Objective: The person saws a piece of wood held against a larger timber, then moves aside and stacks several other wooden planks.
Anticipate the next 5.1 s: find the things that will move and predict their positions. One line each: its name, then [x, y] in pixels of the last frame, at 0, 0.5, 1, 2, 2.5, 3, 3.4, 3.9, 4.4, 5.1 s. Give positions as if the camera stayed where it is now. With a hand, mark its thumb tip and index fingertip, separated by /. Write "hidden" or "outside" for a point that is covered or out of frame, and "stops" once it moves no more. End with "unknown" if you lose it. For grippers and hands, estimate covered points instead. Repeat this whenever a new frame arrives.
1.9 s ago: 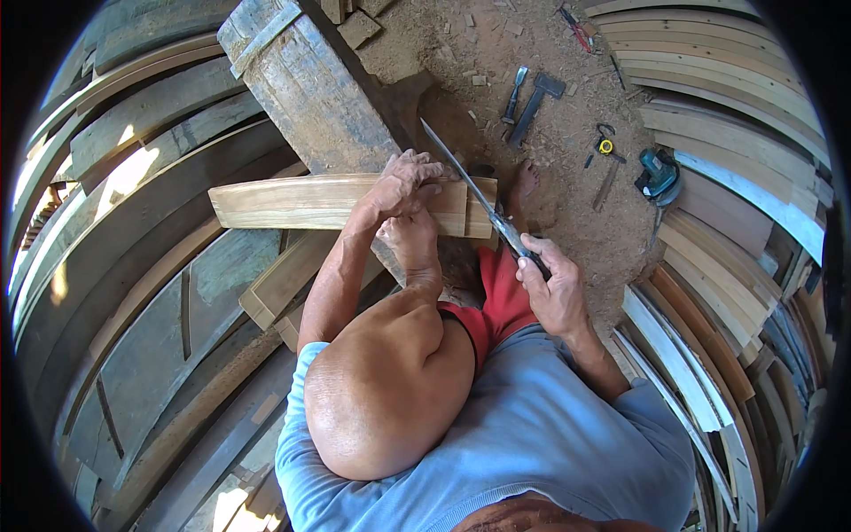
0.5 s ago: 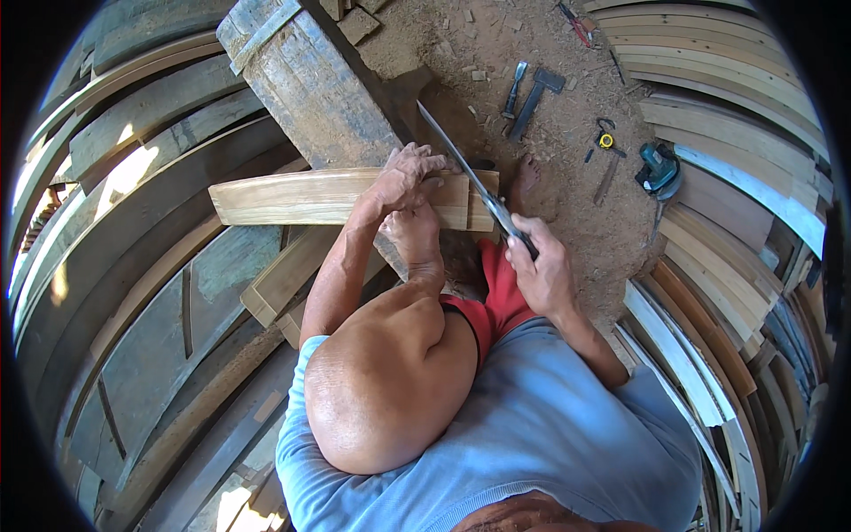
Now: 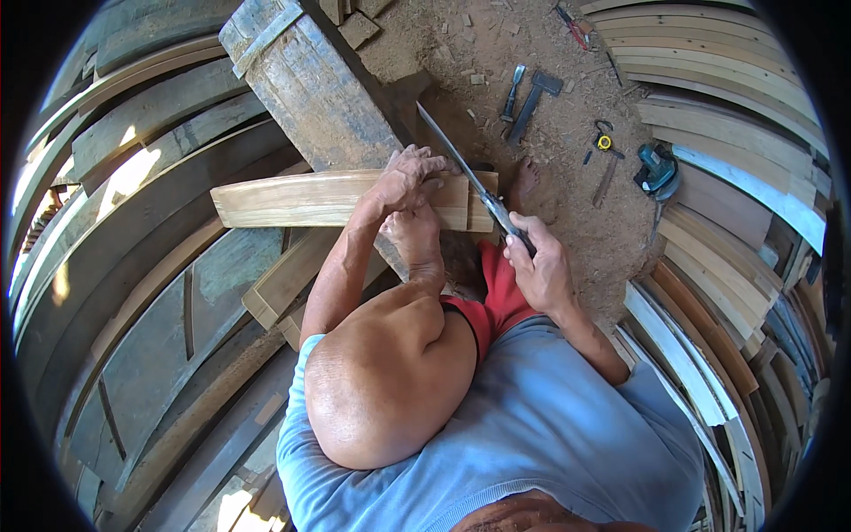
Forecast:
hand saw with black handle: [479, 186] [475, 183] [480, 186] [485, 199] [490, 208] [481, 179] [487, 132] [471, 154] [494, 211] [550, 192]
pale wooden board with tenon ends: [351, 198] [351, 198] [350, 198] [351, 200] [351, 199] [352, 200] [356, 198] [350, 192] [358, 186] [357, 181]
left hand: [438, 184]/[451, 170] [437, 185]/[447, 170] [436, 186]/[443, 171] [435, 188]/[443, 172] [436, 177]/[444, 162] [416, 179]/[421, 153] [336, 211]/[339, 175] [321, 210]/[339, 168] [343, 186]/[340, 157] [348, 174]/[340, 145]
right hand: [514, 241]/[513, 221] [512, 243]/[512, 220] [519, 246]/[517, 221] [520, 260]/[519, 235] [522, 258]/[523, 234] [515, 239]/[513, 210] [505, 201]/[484, 178] [503, 198]/[491, 172] [497, 183]/[507, 194] [546, 202]/[554, 182]

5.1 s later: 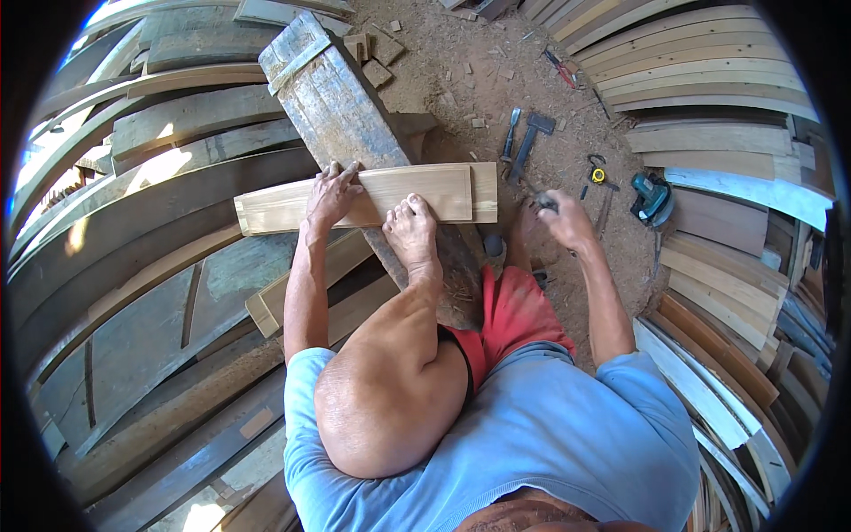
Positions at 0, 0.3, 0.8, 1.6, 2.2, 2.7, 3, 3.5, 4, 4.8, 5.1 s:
hand saw with black handle: [543, 202] [527, 142] [512, 183] [500, 182] [493, 179] [491, 177] [486, 174] [489, 178] [494, 187] [479, 169] [510, 165]
left hand: [359, 189]/[354, 163] [360, 189]/[355, 165] [461, 186]/[467, 169] [445, 189]/[452, 170] stops
right hand: [539, 210]/[546, 194] [560, 212]/[562, 179] [552, 236]/[551, 213] [546, 226]/[543, 205] [539, 219]/[534, 199] [535, 214]/[530, 198] [529, 213]/[525, 198] [528, 220]/[525, 204] [534, 231]/[531, 212] [523, 215]/[520, 194] [552, 213]/[548, 192]

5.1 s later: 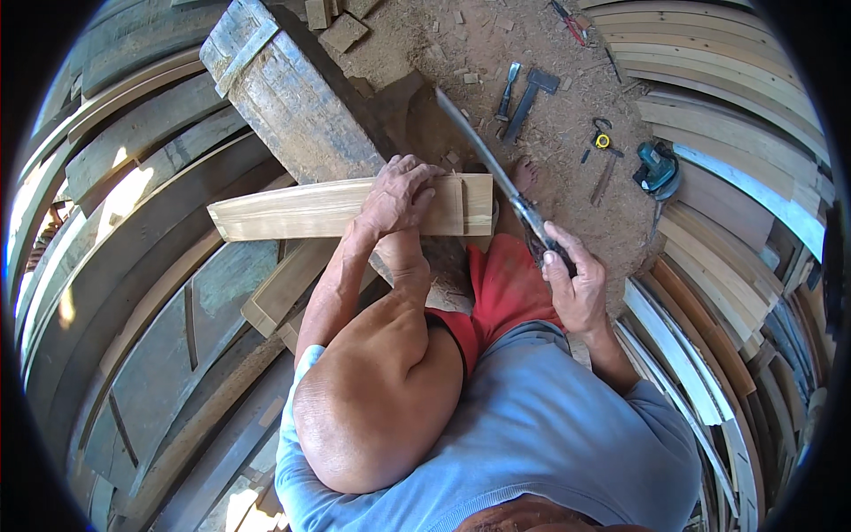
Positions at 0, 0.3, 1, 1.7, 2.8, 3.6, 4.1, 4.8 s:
hand saw with black handle: [508, 189] [491, 210] [495, 222] [469, 184] [497, 232] [491, 221] [508, 177] [547, 198]
pale wooden board with tenon ends: [348, 207] [349, 206] [346, 208] [346, 204] [345, 208] [345, 207] [349, 208] [303, 178]
left hand: [428, 193]/[440, 171] [428, 194]/[442, 174] [428, 193]/[428, 175] [428, 186]/[427, 170] [427, 186]/[432, 170] [425, 182]/[431, 166] [387, 194]/[383, 175] [254, 206]/[242, 191]
right hand: [550, 254]/[549, 226] [538, 267]/[535, 244] [535, 277]/[533, 254] [511, 246]/[507, 222] [531, 286]/[531, 265] [523, 275]/[524, 256] [537, 256]/[538, 233] [568, 261]/[566, 237]

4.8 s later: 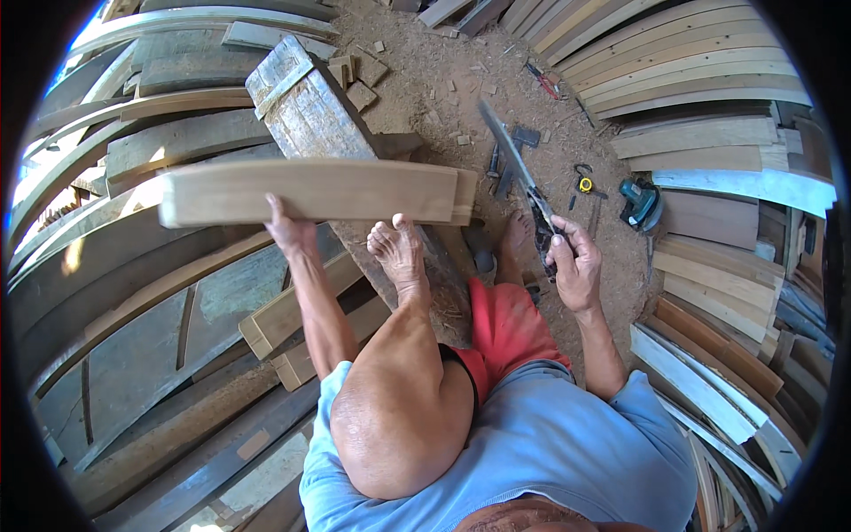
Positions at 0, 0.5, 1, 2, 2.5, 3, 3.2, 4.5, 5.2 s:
hand saw with black handle: [527, 184] [549, 181] [520, 168] [490, 213] [494, 194] [476, 215] [472, 216] [464, 214] [465, 221]
pale wooden board with tenon ends: [319, 192] [283, 72] [375, 206] [346, 222] [347, 219] [344, 221] stops
left hand: [274, 205]/[264, 196] [268, 84]/[249, 54] [371, 212]/[379, 178] [395, 209]/[398, 190] [424, 219]/[437, 207] stops
right hand: [555, 236]/[550, 219] [570, 228]/[567, 211] [530, 194]/[533, 181] [489, 224]/[494, 206] [523, 241]/[527, 221] [519, 259]/[517, 238] [516, 260]/[513, 237] [500, 253]/[498, 238] [500, 256]/[495, 233]

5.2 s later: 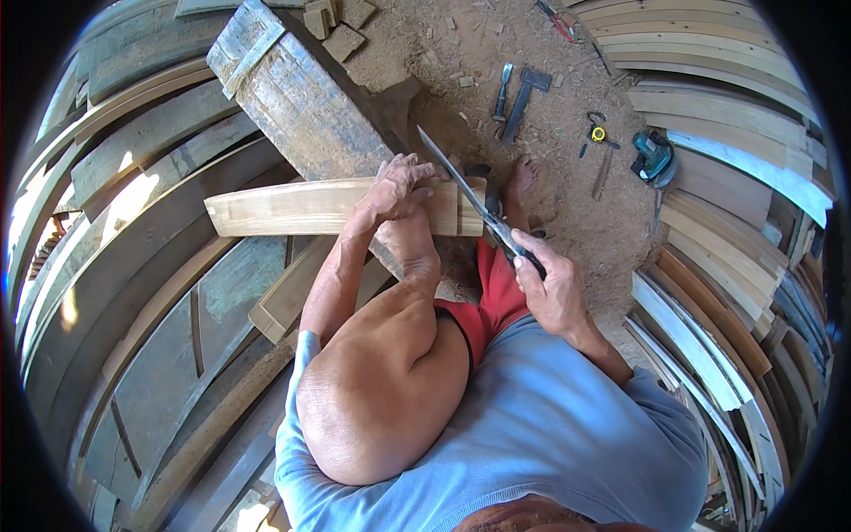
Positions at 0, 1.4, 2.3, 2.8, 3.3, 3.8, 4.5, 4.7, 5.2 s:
hand saw with black handle: [483, 211] [471, 193] [477, 202] [465, 188] [462, 184] [483, 212] [497, 208] [495, 206] [486, 211]
right hand: [520, 253]/[515, 226] [505, 247]/[503, 219] [511, 254]/[508, 231] [503, 238]/[499, 214] [496, 232]/[492, 209] [520, 260]/[516, 237] [541, 275]/[538, 251] [534, 263]/[529, 241] [525, 267]/[521, 244]

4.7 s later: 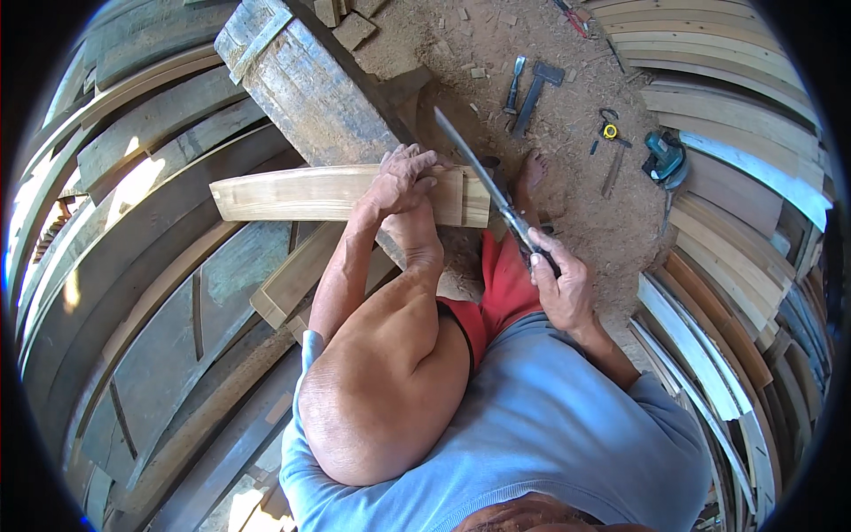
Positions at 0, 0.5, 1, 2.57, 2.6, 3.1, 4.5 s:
hand saw with black handle: [499, 198] [489, 202] [479, 188] [483, 198] [491, 210] [495, 219] [470, 139]
left hand: [431, 182]/[446, 165] [430, 183]/[447, 167] [435, 181]/[443, 163] [436, 176]/[443, 156] [437, 181]/[444, 160] [431, 177]/[439, 161] [318, 202]/[331, 156]
right hand: [537, 258]/[533, 234] [529, 262]/[525, 238] [520, 244]/[513, 221] [511, 237]/[508, 218] [519, 251]/[516, 233] [526, 267]/[523, 246] [500, 181]/[479, 153]

